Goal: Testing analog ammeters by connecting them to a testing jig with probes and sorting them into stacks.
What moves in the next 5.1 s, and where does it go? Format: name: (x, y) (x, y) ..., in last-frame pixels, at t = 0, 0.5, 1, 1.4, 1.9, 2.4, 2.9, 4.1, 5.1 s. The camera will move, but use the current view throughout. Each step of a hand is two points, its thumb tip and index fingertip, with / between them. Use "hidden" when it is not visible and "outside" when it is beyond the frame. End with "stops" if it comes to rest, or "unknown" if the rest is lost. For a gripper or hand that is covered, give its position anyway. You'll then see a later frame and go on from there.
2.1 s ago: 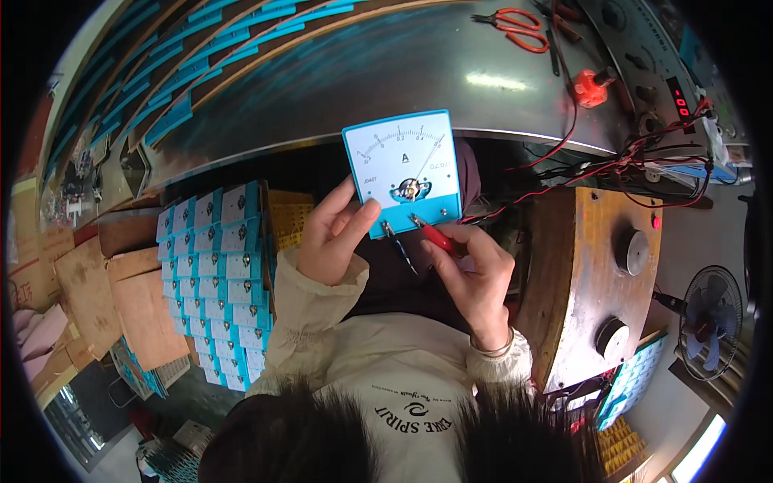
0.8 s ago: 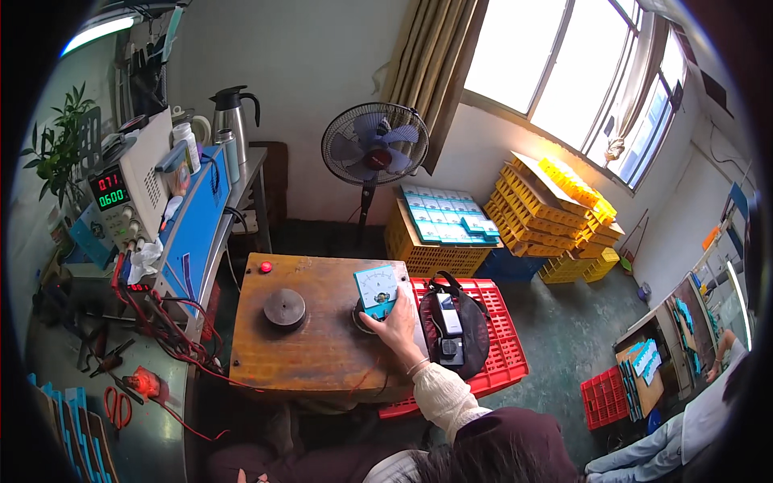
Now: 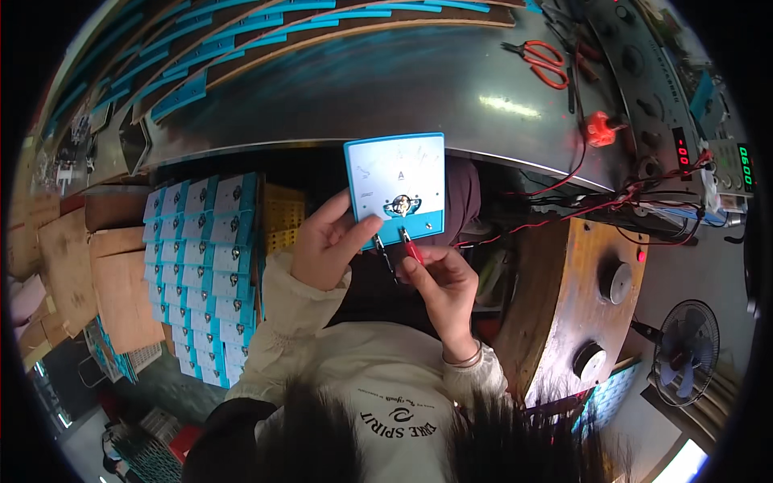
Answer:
blue and white ammeter: (396, 190) (381, 190) (425, 204) (448, 205) (537, 228) (184, 238) (184, 395) hidden hidden
red alligator clip lead: (411, 249) (408, 254) (439, 271) (466, 275) (538, 304) (454, 272) hidden (489, 298) (489, 278)
black alligator clip lead: (383, 254) (372, 260) (403, 273) (431, 278) (506, 300) hidden hidden hidden (466, 252)
left hand: (375, 224)/(374, 186) (358, 225)/(362, 192) (396, 237)/(401, 200) (424, 242)/(426, 203) (511, 253)/(511, 215) (207, 272)/(202, 271) (164, 364)/(162, 362) unknown
right hand: (410, 261)/(417, 248) (402, 261)/(409, 251) (432, 279)/(446, 267) (458, 282)/(472, 269) (537, 305)/(548, 302) (443, 275)/(448, 264) (466, 276)/(465, 265) (479, 298)/(491, 289) (462, 267)/(482, 257)

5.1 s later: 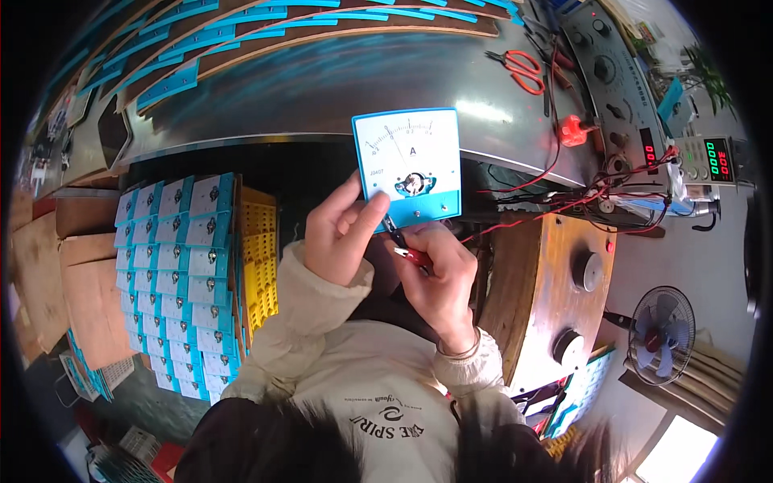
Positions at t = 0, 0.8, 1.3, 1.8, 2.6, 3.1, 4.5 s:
blue and white ammeter: (408, 168) (420, 176) (512, 209) (596, 366) (591, 363) (590, 360) (334, 176)
red alligator clip lead: (417, 257) (434, 237) hidden hidden hidden hidden (372, 229)
black alligator clip lead: (396, 237) (410, 241) hidden hidden hidden hidden (338, 245)
left hand: (380, 199)/(376, 163) (398, 201)/(397, 173) (492, 244)/(492, 213) (505, 291)/(515, 261) unknown
right hand: (394, 249)/(409, 240) (426, 245)/(446, 240) (480, 250)/(561, 227) (585, 354)/(596, 381) (580, 352)/(592, 378) (579, 350)/(591, 375) (368, 238)/(376, 228)

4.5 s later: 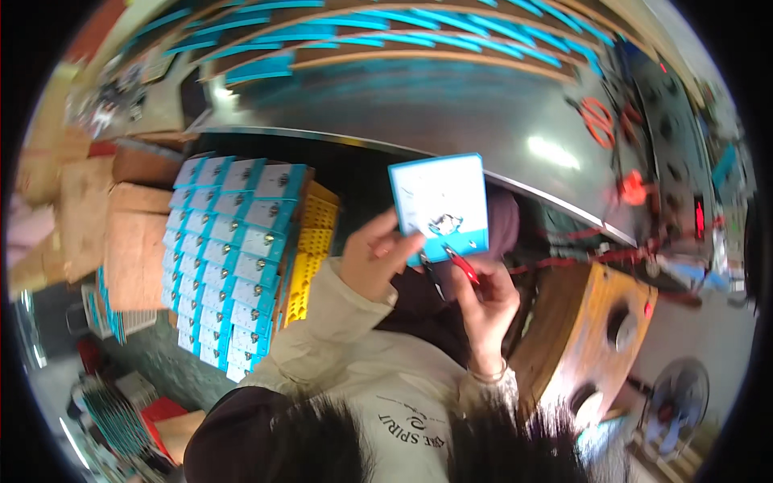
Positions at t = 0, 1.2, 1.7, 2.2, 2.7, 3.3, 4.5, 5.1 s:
blue and white ammeter: (441, 208) (536, 249) (500, 206) (135, 311) hidden hidden hidden hidden
blue and white ammeter: outside outside outside outside outside outside (514, 205) (498, 205)
red alligator clip lead: (463, 266) (534, 305) (538, 299) hidden hidden (499, 279) (511, 285) (521, 277)
black alligator clip lead: (430, 273) (511, 303) hidden hidden hidden hidden (502, 262) (483, 259)
left hand: (424, 241)/(419, 203) (517, 269)/(516, 241) (485, 241)/(476, 217) (157, 304)/(151, 308) (174, 336)/(175, 336) (113, 188)/(95, 174) (504, 235)/(495, 194) (478, 220)/(478, 193)
right hand: (457, 273)/(467, 265) (527, 308)/(539, 302) (532, 301)/(540, 292) (532, 266)/(530, 271) (470, 287)/(477, 276) (491, 281)/(505, 276) (497, 277)/(513, 272) (512, 278)/(527, 278)

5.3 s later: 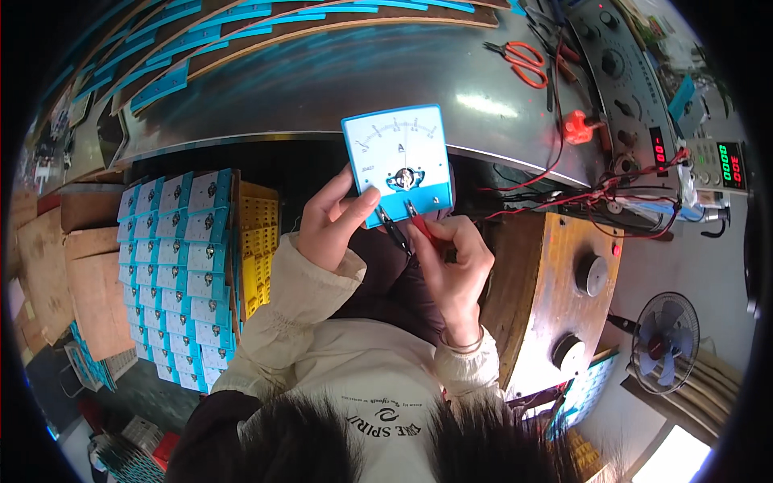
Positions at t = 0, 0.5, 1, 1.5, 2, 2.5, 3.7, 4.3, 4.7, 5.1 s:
blue and white ammeter: (399, 164) (473, 210) (589, 377) (587, 377) (586, 375) (590, 374) (391, 197) (398, 200) (390, 198) (382, 196)
red alligator clip lead: (420, 226) hidden hidden hidden hidden hidden (414, 258) (415, 261) (412, 268) (403, 261)
black alligator clip lead: (395, 233) hidden hidden hidden hidden hidden (382, 267) (386, 264) (377, 263) (368, 262)
left hand: (374, 191)/(371, 158) (454, 245)/(456, 210) (491, 280)/(506, 254) (500, 312)/(511, 282) (497, 310)/(509, 280) (489, 304)/(501, 279) (376, 231)/(372, 190) (382, 232)/(381, 197) unknown
right hand: (414, 236)/(432, 230) (442, 257)/(538, 226) (579, 366)/(591, 394) (580, 367)/(592, 394) (577, 367)/(590, 394) (577, 368)/(594, 395) (408, 265)/(415, 256) (411, 266)/(419, 258) (406, 274)/(416, 264) (397, 264)/(408, 255)

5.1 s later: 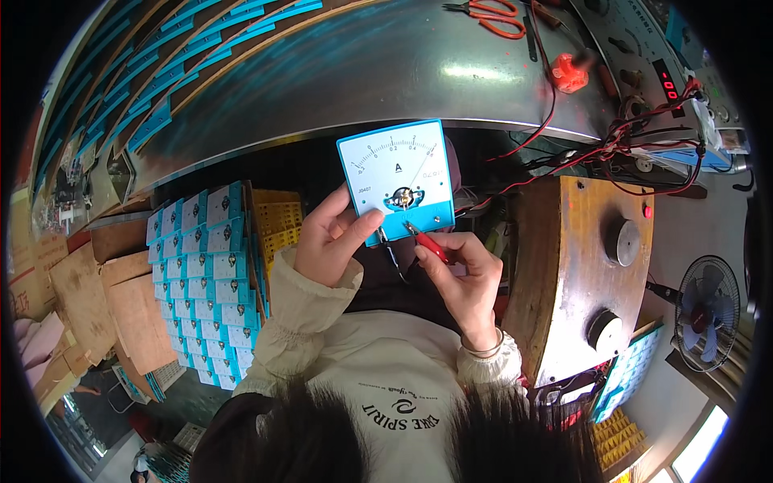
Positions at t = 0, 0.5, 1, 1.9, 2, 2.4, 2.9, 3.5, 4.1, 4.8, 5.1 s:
blue and white ammeter: (397, 181) (439, 154) (157, 356) outside outside outside outside (202, 447) (185, 379) hidden hidden
red alligator clip lead: (430, 246) (546, 262) (354, 323) (322, 338) stops
black alligator clip lead: (390, 254) (440, 255) hidden hidden hidden hidden hidden hidden hidden hidden hidden
left hand: (378, 218)/(376, 179) (426, 207)/(414, 160) (173, 372)/(172, 370) outside outside outside outside (210, 451)/(212, 449) (205, 376)/(202, 378) (199, 394)/(205, 401) (207, 426)/(206, 428)
right hand: (422, 251)/(432, 240) (540, 262)/(544, 263) (358, 326)/(349, 305) (296, 276)/(305, 249) (293, 279)/(302, 252) (300, 274)/(315, 251) (304, 268)/(318, 247) (322, 232)/(332, 216) (354, 217)/(349, 203) unknown

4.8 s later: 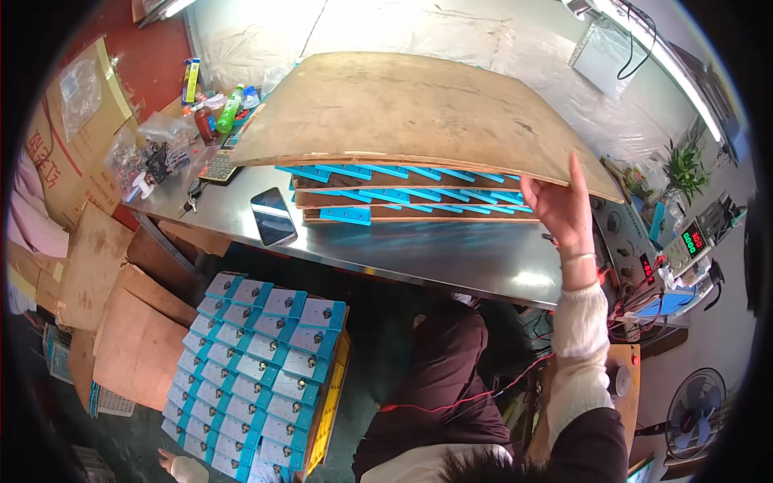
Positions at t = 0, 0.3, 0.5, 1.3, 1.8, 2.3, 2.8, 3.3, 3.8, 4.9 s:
large plywood board: (423, 115) (409, 111) (430, 91) (204, 409) (224, 411) (239, 364) (240, 362) (232, 367) stops
left hand: (161, 444)/(160, 454) (161, 473)/(155, 474) outside outside outside (222, 470)/(234, 482) (228, 468)/outside outside/(239, 482) (252, 469)/(247, 467) (290, 393)/(275, 366)
right hand: (572, 156)/(537, 153) (552, 151)/(537, 141) (575, 154)/(565, 141) (341, 468)/(320, 459) (301, 395)/(296, 395) (308, 350)/(310, 355) (306, 350)/(309, 355) (310, 362)/(316, 370) (365, 365)/(379, 358) (390, 404)/(389, 396)

